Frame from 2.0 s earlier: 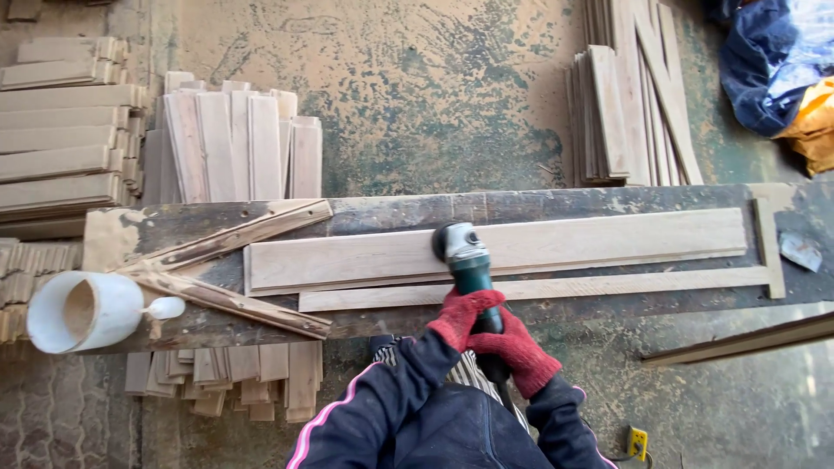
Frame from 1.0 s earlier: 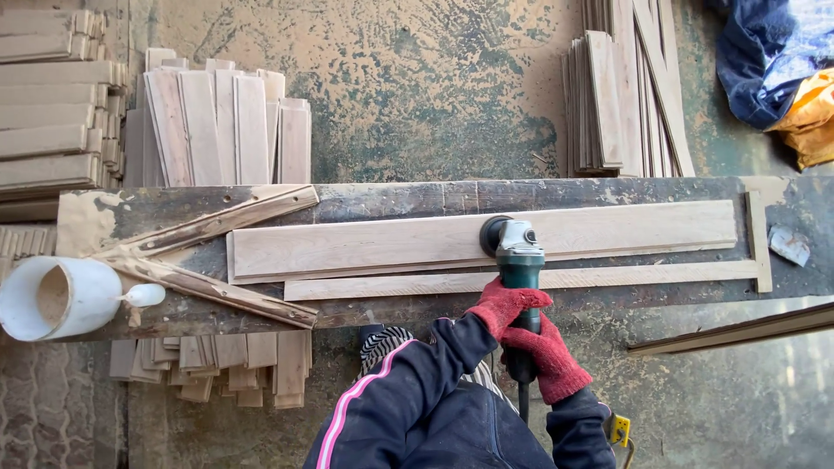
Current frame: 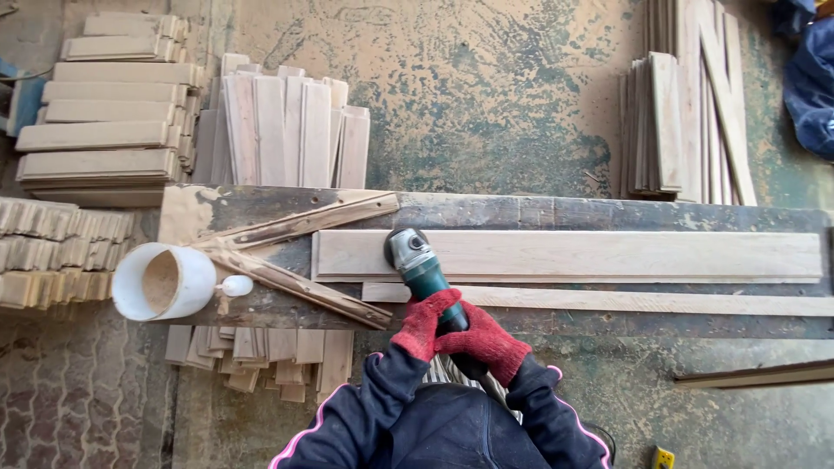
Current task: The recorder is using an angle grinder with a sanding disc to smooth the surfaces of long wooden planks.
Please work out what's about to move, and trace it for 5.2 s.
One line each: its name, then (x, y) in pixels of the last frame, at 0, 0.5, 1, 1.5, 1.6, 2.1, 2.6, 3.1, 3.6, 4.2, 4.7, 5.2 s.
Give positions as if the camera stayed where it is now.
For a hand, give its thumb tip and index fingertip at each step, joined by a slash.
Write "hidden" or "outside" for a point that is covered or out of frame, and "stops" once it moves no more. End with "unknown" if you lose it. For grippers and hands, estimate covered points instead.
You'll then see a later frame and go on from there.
teal angle grinder: (426, 281) (586, 273) (493, 270) (353, 282) (351, 282) (540, 278) (555, 289) (408, 291) (510, 290) (502, 288) (390, 281) (605, 322)
left hand: (459, 292)/(440, 293) (613, 298)/(593, 286) (517, 290)/(506, 281) (384, 283)/(370, 285) (385, 285)/(370, 287) (563, 304)/(551, 291) (580, 317)/(565, 301) (449, 304)/(423, 303) (538, 320)/(527, 304) (531, 318)/(518, 303) (456, 322)/(448, 292) (614, 358)/(606, 337)
right hand: (427, 350)/(435, 320) (578, 332)/(573, 325) (496, 332)/(495, 319) (343, 354)/(360, 325) (343, 357)/(358, 327) (532, 342)/(530, 327) (549, 355)/(546, 345) (406, 364)/(416, 330) (507, 359)/(505, 342) (501, 357)/(500, 340) (404, 355)/(406, 306) (580, 372)/(582, 349)

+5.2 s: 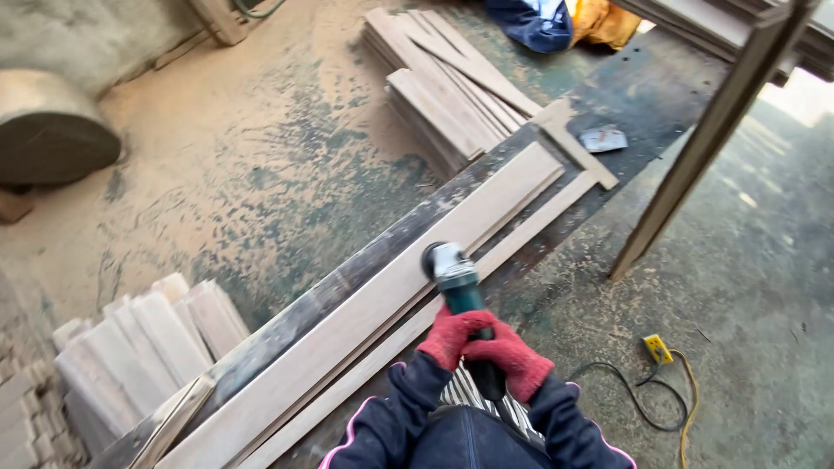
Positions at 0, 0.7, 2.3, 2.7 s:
teal angle grinder: (461, 296) (717, 395) (622, 294) (614, 288)
long wide wooden plank: (371, 310) (397, 264) hidden (336, 318)
left hand: (485, 319)/(477, 304) (405, 287)/(365, 274) unknown
right hand: (470, 352)/(464, 330) (677, 431)/(669, 387) (596, 334)/(589, 302) (594, 328)/(582, 298)

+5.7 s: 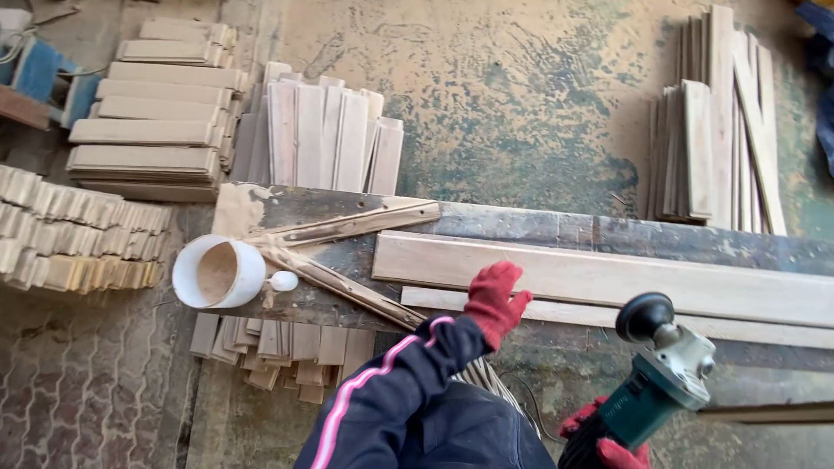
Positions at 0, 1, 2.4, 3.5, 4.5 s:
teal angle grinder: (641, 397) (524, 313) (434, 292) (457, 293) (431, 288)
left hand: (530, 301)/(519, 279) (542, 351)/(538, 336) (459, 327)/(454, 308) (483, 331)/(477, 313) (455, 318)/(452, 304)
right hand: (601, 446)/(601, 396) (507, 385)/(514, 368) (428, 366)/(436, 344) (452, 367)/(462, 349) (429, 357)/(434, 336)

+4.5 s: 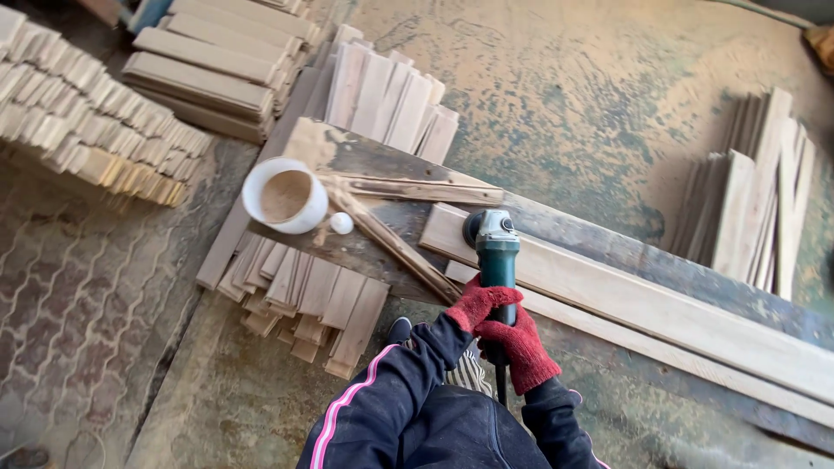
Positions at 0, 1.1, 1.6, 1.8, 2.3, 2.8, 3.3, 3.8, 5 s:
teal angle grinder: (496, 264) (588, 312) (507, 287) (470, 278) (465, 284) (479, 284) (571, 320) (485, 284) (471, 252)
left hand: (514, 298)/(507, 286) (599, 350)/(586, 333) (523, 324)/(516, 309) (493, 311)/(483, 298) (484, 321)/(479, 304) (499, 322)/(493, 307) (579, 360)/(569, 345) (511, 317)/(495, 303) (492, 282)/(485, 271)
right hand: (487, 328)/(490, 311) (559, 368)/(558, 359) (494, 355)/(497, 340) (451, 344)/(466, 332) (451, 353)/(457, 333) (467, 355)/(475, 337) (537, 377)/(538, 366) (470, 346)/(488, 328) (471, 316)/(473, 293)

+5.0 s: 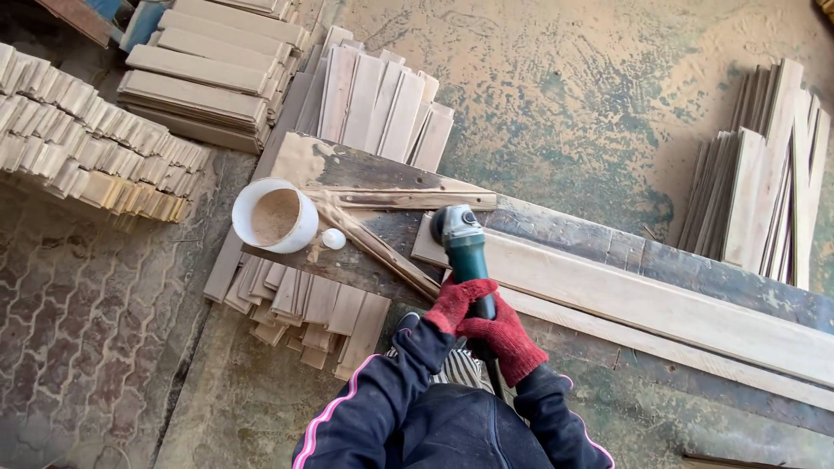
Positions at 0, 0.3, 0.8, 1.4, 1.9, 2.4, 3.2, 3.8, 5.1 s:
teal angle grinder: (467, 259) (467, 260) (600, 310) (501, 283) (443, 277) (553, 307) (454, 284) (472, 262) (462, 272)
left hand: (489, 289)/(482, 277) (499, 281)/(482, 275) (610, 348)/(599, 333) (520, 317)/(513, 302) (467, 308)/(463, 297) (565, 347)/(558, 332) (477, 316)/(471, 303) (495, 295)/(490, 282) (487, 289)/(474, 286)
right hand: (467, 327)/(469, 302) (458, 327)/(474, 310) (566, 366)/(568, 357) (488, 349)/(492, 331) (442, 347)/(448, 327) (525, 371)/(529, 361) (450, 354)/(455, 336) (466, 331)/(472, 312) (448, 342)/(465, 325)

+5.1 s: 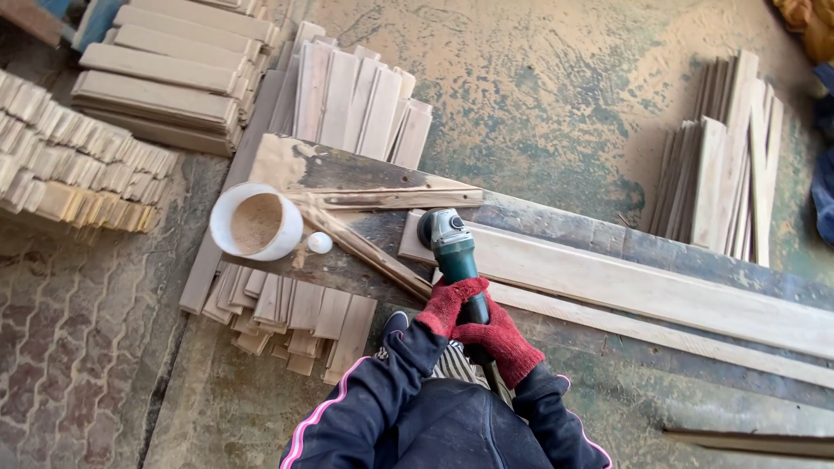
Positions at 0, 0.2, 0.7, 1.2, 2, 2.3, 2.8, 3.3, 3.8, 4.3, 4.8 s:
teal angle grinder: (457, 262) (490, 267) (612, 302) (527, 272) (514, 269) (600, 299) (548, 297) (433, 275) (497, 294) (584, 319) (496, 300)
left hand: (483, 278)/(468, 276) (511, 285)/(496, 281) (629, 336)/(613, 323) (545, 296)/(535, 290) (531, 293)/(520, 287) (613, 330)/(601, 320) (567, 329)/(556, 318) (457, 299)/(452, 292) (516, 321)/(509, 312) (599, 352)/(588, 339) (515, 333)/(507, 321)
right hand: (451, 333)/(466, 315) (484, 338)/(495, 323) (587, 363)/(583, 352) (520, 338)/(518, 320) (509, 339)/(511, 325) (573, 358)/(568, 349) (533, 365)/(534, 350) (434, 346)/(438, 321) (489, 363)/(490, 345) (554, 376)/(551, 366) (485, 373)/(487, 355)

